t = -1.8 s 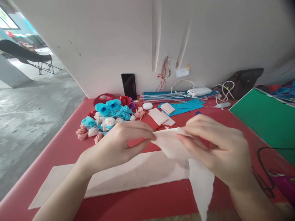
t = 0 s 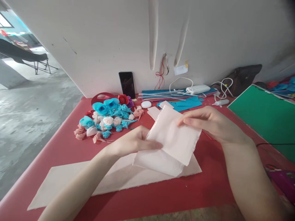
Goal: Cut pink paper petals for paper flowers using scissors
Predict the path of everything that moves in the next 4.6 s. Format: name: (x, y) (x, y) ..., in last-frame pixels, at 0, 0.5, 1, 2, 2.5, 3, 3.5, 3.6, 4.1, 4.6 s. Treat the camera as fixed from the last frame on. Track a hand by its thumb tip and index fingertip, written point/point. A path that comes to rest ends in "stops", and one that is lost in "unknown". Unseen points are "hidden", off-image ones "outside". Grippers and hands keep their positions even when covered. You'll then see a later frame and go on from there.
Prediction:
folded pale pink paper: (170, 141) (169, 145) (158, 150) (163, 154) (173, 144) (170, 132) (166, 121) (167, 127) (174, 161) (180, 175)
left hand: (164, 146)/(144, 151) (161, 131)/(165, 128) (153, 128)/(150, 135) (148, 140)/(160, 146) (150, 118)/(166, 124) (166, 137)/(163, 144) (156, 129)/(159, 135) (155, 128)/(161, 133) (152, 131)/(162, 136) (150, 136)/(160, 142)
right hand: (183, 120)/(178, 127) (181, 120)/(178, 123) (182, 138)/(184, 146) (169, 138)/(169, 150) (181, 125)/(185, 137) (183, 110)/(178, 106) (174, 125)/(174, 127) (176, 124)/(175, 125) (182, 128)/(177, 131) (182, 130)/(179, 137)

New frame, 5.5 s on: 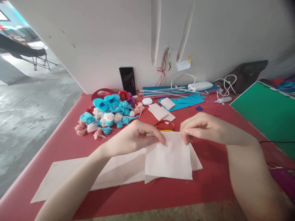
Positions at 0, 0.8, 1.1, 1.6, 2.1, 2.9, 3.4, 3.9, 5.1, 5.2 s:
folded pale pink paper: (169, 157) (178, 145) (176, 130) (171, 127) (165, 115) (170, 150) (171, 163) (164, 150) (162, 124) (164, 126)
left hand: (160, 138)/(166, 146) (147, 139)/(161, 147) (147, 106)/(164, 116) (172, 137)/(169, 142) (161, 124)/(161, 123) (162, 129)/(168, 127) (153, 143)/(176, 142) (158, 131)/(165, 129) (147, 110)/(158, 123) (157, 130)/(161, 131)
right hand: (185, 133)/(190, 147) (172, 119)/(171, 124) (183, 104)/(179, 107) (182, 103)/(180, 107) (178, 121)/(176, 123) (187, 130)/(175, 129) (177, 132)/(178, 147) (188, 124)/(201, 141) (184, 118)/(183, 125) (183, 118)/(182, 126)

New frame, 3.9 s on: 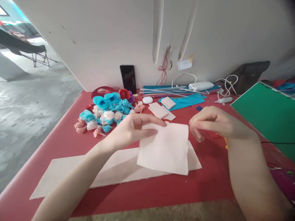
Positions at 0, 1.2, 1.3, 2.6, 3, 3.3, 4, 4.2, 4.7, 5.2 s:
folded pale pink paper: (165, 149) (163, 123) (164, 125) (171, 127) (174, 128) (174, 129) (138, 129) (139, 127) (143, 142) (138, 140)
left hand: (158, 130)/(166, 128) (148, 109)/(159, 122) (158, 128)/(162, 130) (163, 125)/(162, 127) (156, 116)/(157, 104) (151, 114)/(167, 119) (138, 133)/(138, 126) (139, 132)/(140, 126) (139, 135)/(141, 141) (137, 141)/(136, 143)
right hand: (189, 123)/(202, 140) (185, 117)/(184, 124) (184, 118)/(183, 125) (193, 107)/(184, 97) (185, 121)/(184, 122) (184, 122)/(183, 126) (156, 135)/(153, 130) (145, 142)/(141, 138) (158, 138)/(160, 140) (170, 132)/(159, 126)

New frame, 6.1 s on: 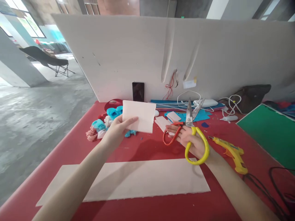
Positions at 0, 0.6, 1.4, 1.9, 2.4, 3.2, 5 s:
folded pale pink paper: (139, 116) (142, 117) (145, 123) (146, 124) (150, 126) (155, 121) (147, 126)
scissors with red and yellow handles: (189, 131) (181, 144) (183, 145) (183, 145) (183, 143) (176, 143) hidden
left hand: (138, 117)/(138, 114) (140, 117)/(142, 114) (142, 125)/(142, 121) (146, 125)/(143, 122) (144, 127)/(144, 124) (152, 131)/(154, 128) (142, 134)/(143, 123)
right hand: (181, 138)/(174, 125) (187, 155)/(165, 151) (189, 155)/(167, 148) (188, 153)/(168, 150) (187, 152)/(169, 148) (176, 153)/(163, 146) unknown

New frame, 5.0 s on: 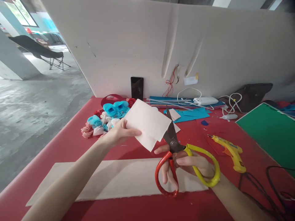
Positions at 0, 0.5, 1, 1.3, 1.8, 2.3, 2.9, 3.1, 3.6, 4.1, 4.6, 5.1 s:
folded pale pink paper: (146, 124) (146, 123) (147, 126) (149, 126) (148, 117) (142, 123) (144, 123) (143, 123) (144, 126) (141, 125) (135, 118) (136, 117)
scissors with red and yellow handles: hidden (176, 152) (175, 155) (174, 152) (175, 150) (170, 157) (169, 156) (169, 156) (167, 156) (165, 159) (165, 160) (170, 155)
left hand: (141, 133)/(141, 120) (142, 128)/(141, 122) (138, 126)/(134, 120) (130, 118)/(136, 117) (132, 121)/(141, 111) (139, 121)/(142, 113) (140, 119)/(141, 110) (141, 120)/(140, 109) (133, 118)/(142, 113) (146, 124)/(145, 116) (138, 116)/(133, 108) (139, 118)/(132, 105)

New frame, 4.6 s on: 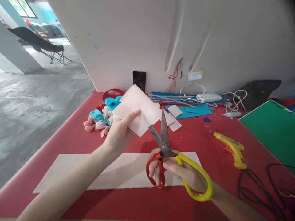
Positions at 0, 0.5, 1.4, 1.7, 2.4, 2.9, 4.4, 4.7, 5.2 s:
folded pale pink paper: (137, 111) (138, 111) (164, 141) (167, 147) (168, 149) (136, 110) (146, 118) (145, 117) (144, 117)
scissors with red and yellow handles: (167, 153) (172, 149) (198, 129) (198, 130) (202, 129) (181, 136) (184, 138) (184, 138) (182, 141)
left hand: (140, 109)/(136, 102) (141, 112)/(134, 98) (168, 145)/(167, 134) (168, 141)/(171, 136) (170, 148)/(169, 152) (140, 111)/(139, 115) (146, 120)/(147, 120) (144, 120)/(143, 111) (143, 119)/(143, 108)
right hand: (161, 160)/(151, 163) (167, 158)/(156, 159) (181, 133)/(181, 128) (181, 135)/(181, 133) (181, 134)/(182, 131) (182, 152)/(163, 136) (185, 149)/(166, 148) (184, 144)/(177, 155) (182, 142)/(181, 160)

